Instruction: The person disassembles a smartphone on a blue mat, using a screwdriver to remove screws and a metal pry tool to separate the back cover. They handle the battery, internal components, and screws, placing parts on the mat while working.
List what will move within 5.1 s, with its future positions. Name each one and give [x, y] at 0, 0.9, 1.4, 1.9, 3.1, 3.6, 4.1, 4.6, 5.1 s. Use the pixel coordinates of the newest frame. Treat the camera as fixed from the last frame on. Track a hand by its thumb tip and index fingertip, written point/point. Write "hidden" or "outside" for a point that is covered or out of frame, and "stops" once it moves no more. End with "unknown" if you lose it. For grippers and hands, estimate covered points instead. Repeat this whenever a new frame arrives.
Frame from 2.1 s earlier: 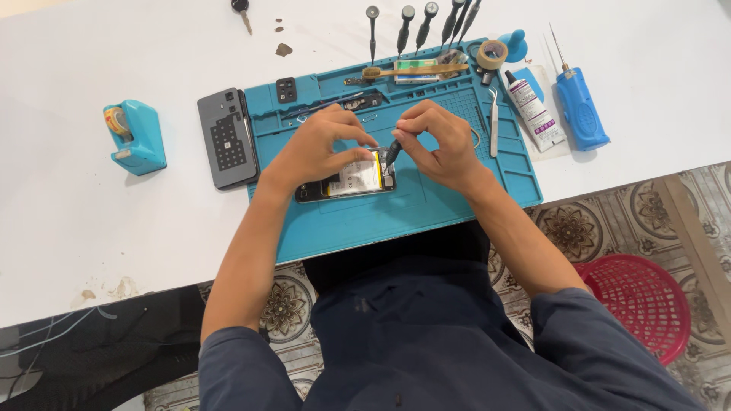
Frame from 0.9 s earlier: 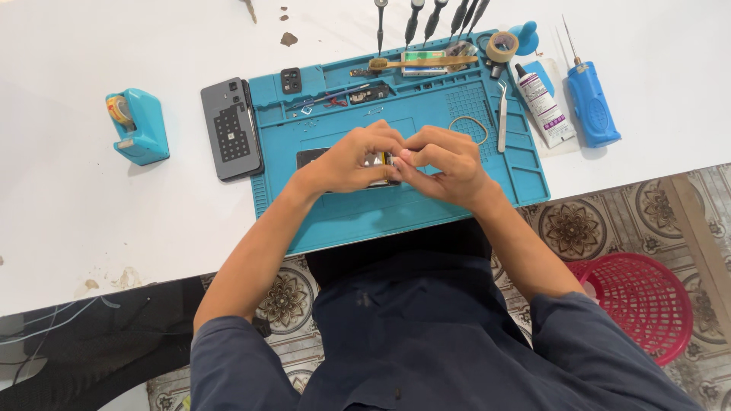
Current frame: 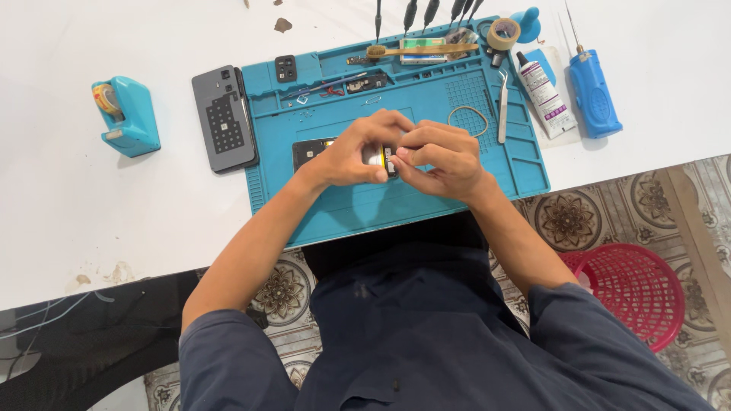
black precision screwdriver: [397, 158] [408, 129] [399, 115] [398, 145] [397, 144] [386, 135] [379, 140] [382, 134] [380, 133]
left hand: [386, 178]/[391, 159] [375, 152]/[372, 135] [375, 133]/[369, 121] [314, 115]/[314, 108] [352, 117]/[344, 107] [386, 156]/[371, 146] [397, 176]/[384, 145] [394, 169]/[371, 146] [387, 165]/[370, 140]
right hand: [392, 156]/[409, 159] [418, 113]/[433, 117] [422, 108]/[434, 110] [404, 124]/[420, 128] [399, 123]/[416, 127] [377, 130]/[400, 131] [377, 138]/[398, 138] stops

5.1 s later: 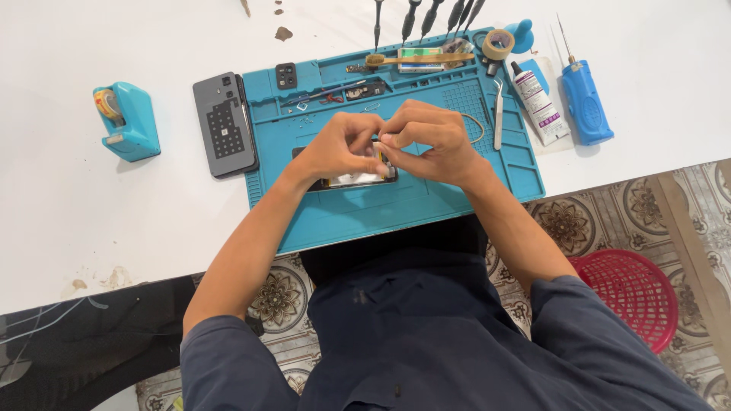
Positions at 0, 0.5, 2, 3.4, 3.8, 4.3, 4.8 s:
opened smartphone with exposed battery: [345, 167] [345, 166] [345, 166] [347, 162] [313, 172] [311, 174] [248, 99]
black precision screwdriver: [378, 139] [388, 140] [426, 79] [438, 121] hidden hidden hidden
blue-handled metal pry tool: [324, 92] [324, 92] [324, 92] [324, 92] [324, 92] [303, 96] [305, 79]
left hand: [385, 171]/[369, 146] [348, 117]/[343, 129] [296, 98]/[289, 94] [327, 173]/[268, 152] [293, 162]/[299, 139] [285, 167]/[299, 141] [211, 76]/[254, 73]
right hand: [379, 148]/[395, 147] [388, 130]/[406, 132] [429, 85]/[432, 76] [358, 191]/[379, 157] [335, 110]/[342, 110] [325, 99]/[326, 94] [315, 95]/[317, 80]

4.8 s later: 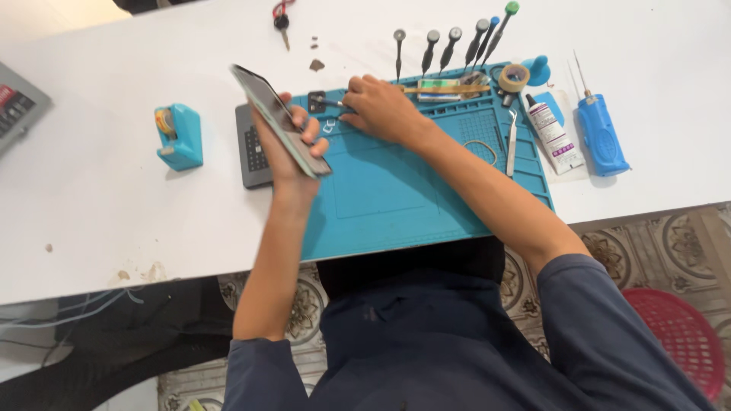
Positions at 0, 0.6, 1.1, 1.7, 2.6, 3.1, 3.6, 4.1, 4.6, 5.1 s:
opened smartphone with exposed battery: [281, 120] [299, 92] [318, 102] [329, 105] [330, 98] [343, 87] [340, 91] stops
blue-handled metal pry tool: [333, 104] [346, 72] [343, 77] [346, 76] [353, 96] [356, 72] [353, 83] [352, 93] [350, 102] [349, 112]
left hand: [251, 99]/[288, 97] [266, 48]/[299, 77] [294, 58]/[320, 77] [311, 58]/[335, 77] [314, 52]/[337, 82] [327, 58]/[344, 77] [331, 56]/[343, 89] [316, 56]/[339, 88] [331, 57]/[344, 88] [325, 55]/[338, 88]
right hand: [342, 118]/[345, 105] [358, 75]/[357, 73] [344, 81]/[334, 70] [352, 82]/[342, 78] [343, 125]/[340, 91] [348, 157]/[355, 59] [340, 168]/[348, 71] [332, 169]/[334, 86] [341, 170]/[363, 125] [332, 169]/[359, 132]

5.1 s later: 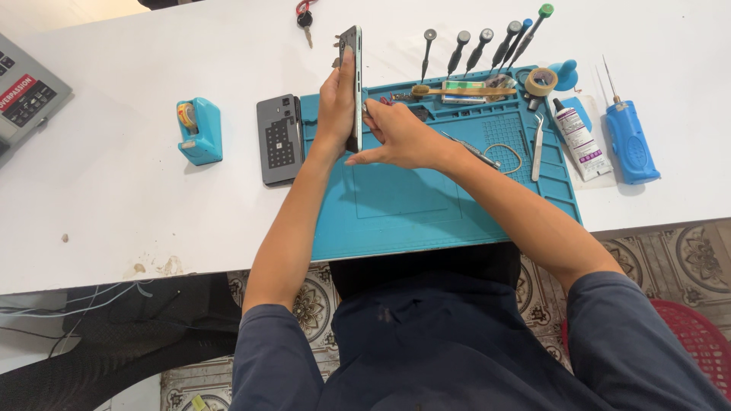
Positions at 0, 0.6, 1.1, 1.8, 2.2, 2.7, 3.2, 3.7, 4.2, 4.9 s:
opened smartphone with exposed battery: [355, 89] [351, 87] [343, 83] [328, 78] [321, 79] [315, 81] [328, 78] [332, 76] [359, 98] [377, 115]
blue-handled metal pry tool: [369, 112] [366, 131] [362, 130] hidden hidden hidden hidden hidden [411, 74] hidden
left hand: [347, 54]/[358, 87] [342, 53]/[357, 83] [331, 51]/[349, 83] [306, 51]/[342, 72] [295, 53]/[330, 76] [287, 62]/[322, 69] [310, 51]/[339, 76] [314, 52]/[338, 70] [346, 62]/[365, 91] [365, 77]/[388, 105]
right hand: [350, 168]/[378, 133] [350, 159]/[378, 151] [343, 157]/[377, 151] [342, 146]/[371, 149] [343, 144]/[372, 145] [344, 141]/[373, 146] [342, 147]/[371, 148] [353, 150]/[380, 139] [379, 70]/[377, 32] [395, 62]/[382, 52]

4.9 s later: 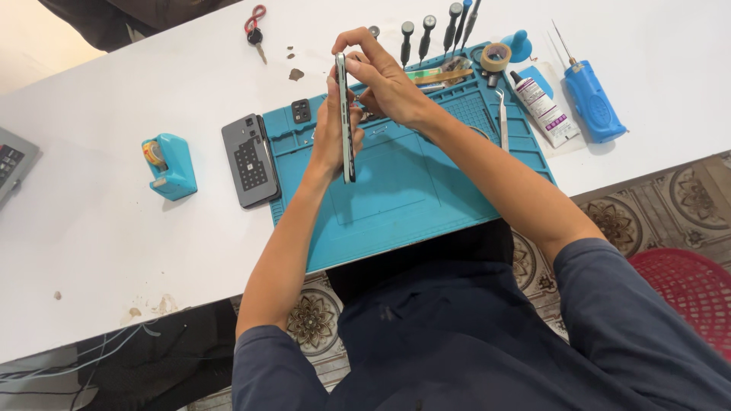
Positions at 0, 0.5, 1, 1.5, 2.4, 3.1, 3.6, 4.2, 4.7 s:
opened smartphone with exposed battery: [345, 118] [346, 120] [352, 115] [345, 92] [315, 92] [304, 100] [300, 107] [329, 107] [340, 119]
blue-handled metal pry tool: hidden hidden hidden [378, 64] [389, 54] [368, 97] hidden hidden [427, 89]
wooden toothbrush: [439, 76] [439, 76] [439, 76] [439, 76] [439, 76] [439, 76] [413, 80] [436, 79] [436, 79]
left hand: [326, 83]/[355, 106] [326, 88]/[348, 111] [339, 87]/[354, 83] [361, 85]/[334, 82] [307, 73]/[314, 70] [254, 82]/[297, 68] [234, 86]/[291, 73] [304, 69]/[329, 81] [323, 75]/[342, 103]
right hand: [351, 63]/[337, 55] [352, 68]/[336, 71] [358, 58]/[336, 68] [369, 35]/[356, 45] [358, 53]/[359, 40] [374, 116]/[380, 102] [401, 98]/[402, 76] [359, 73]/[353, 64] [345, 82]/[324, 59]

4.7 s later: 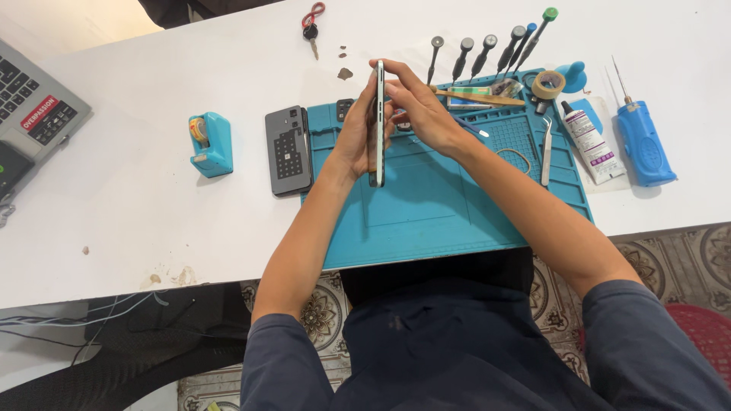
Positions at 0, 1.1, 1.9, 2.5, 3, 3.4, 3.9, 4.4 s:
opened smartphone with exposed battery: [378, 123] [381, 130] [381, 132] [390, 138] [391, 140] [387, 133] [372, 98] [368, 96]
left hand: [370, 78]/[383, 107] [373, 81]/[398, 101] [370, 81]/[404, 109] [375, 90]/[410, 111] [377, 88]/[408, 97] [371, 81]/[400, 92] [339, 74]/[353, 67] [309, 87]/[369, 65]
right hand: [391, 88]/[373, 62] [398, 87]/[382, 72] [389, 99]/[380, 78] [401, 86]/[398, 93] [403, 83]/[392, 89] [399, 76]/[374, 79] [391, 94]/[388, 84] [391, 91]/[386, 81]

